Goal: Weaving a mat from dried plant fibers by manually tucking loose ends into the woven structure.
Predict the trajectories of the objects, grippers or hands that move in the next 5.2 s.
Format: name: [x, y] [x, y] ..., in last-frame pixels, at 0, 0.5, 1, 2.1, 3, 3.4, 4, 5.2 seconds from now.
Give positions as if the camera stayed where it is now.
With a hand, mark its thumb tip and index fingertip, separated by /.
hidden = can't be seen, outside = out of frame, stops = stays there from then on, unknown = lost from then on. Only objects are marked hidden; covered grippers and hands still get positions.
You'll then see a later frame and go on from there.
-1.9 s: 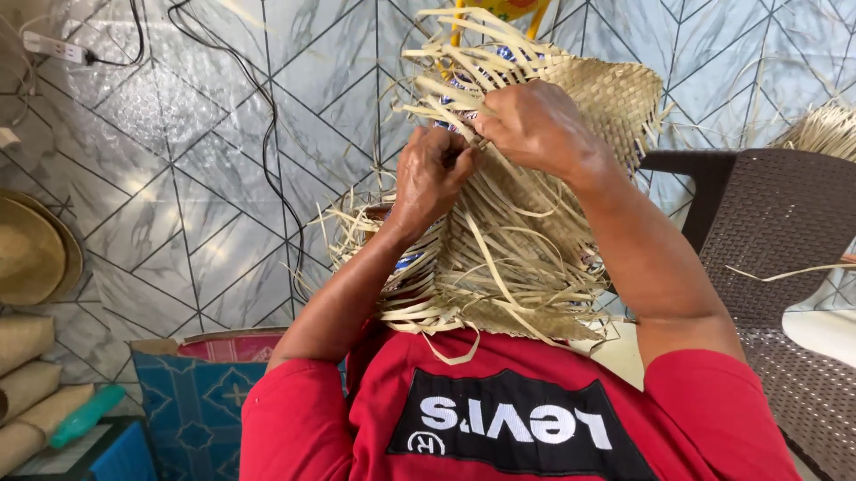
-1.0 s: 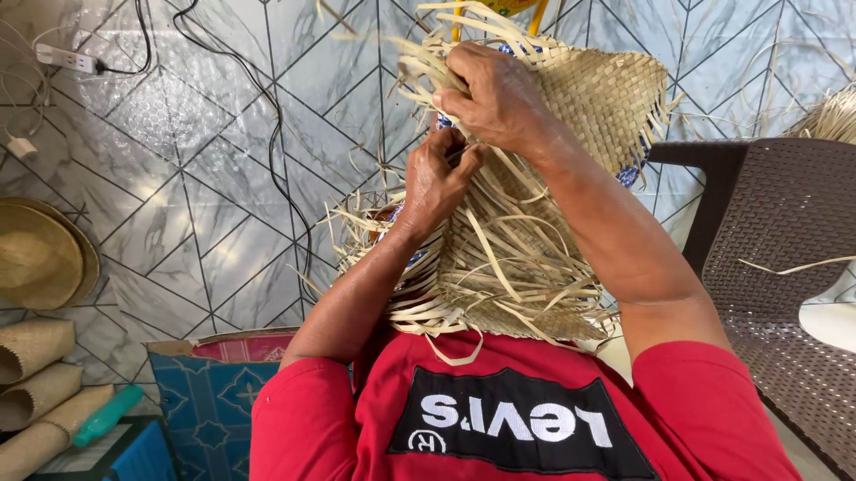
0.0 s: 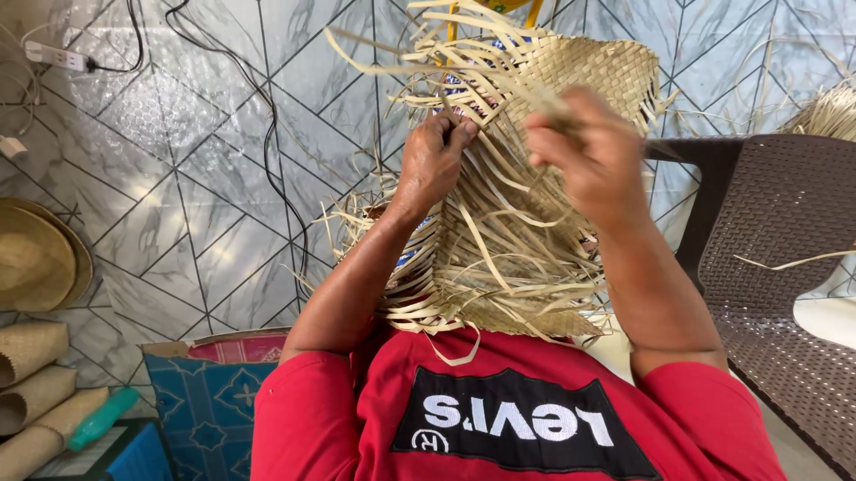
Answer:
left hand: [471, 123]/[469, 140] [487, 140]/[465, 146] [478, 137]/[478, 134] [485, 122]/[469, 150] [483, 132]/[483, 131] [489, 130]/[484, 128] [488, 139]/[485, 137] [504, 114]/[485, 136]
right hand: [530, 134]/[543, 134] [478, 105]/[498, 122] [486, 98]/[507, 102] [489, 147]/[507, 138] [513, 139]/[532, 150] [502, 126]/[518, 137] [499, 96]/[515, 86] [509, 141]/[519, 138]

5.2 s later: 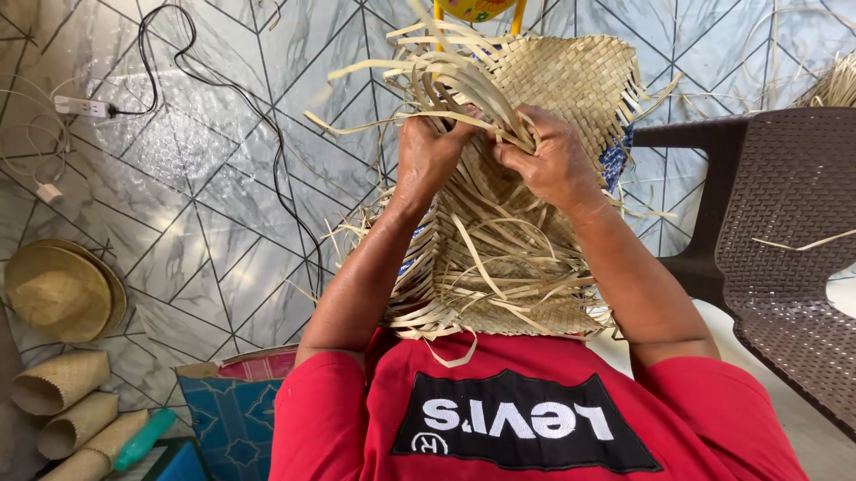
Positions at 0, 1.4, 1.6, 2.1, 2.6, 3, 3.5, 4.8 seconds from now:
left hand: [482, 114]/[467, 137] [481, 123]/[479, 132] [481, 122]/[480, 124] [480, 135]/[464, 138] [478, 125]/[468, 119] [475, 117]/[470, 108] [493, 118]/[474, 116] outside
right hand: [489, 140]/[499, 136] [504, 128]/[513, 135] [499, 132]/[519, 146] [480, 125]/[491, 110] [476, 106]/[489, 88] [480, 96]/[498, 97] [628, 107]/[716, 11] [484, 198]/[509, 142]

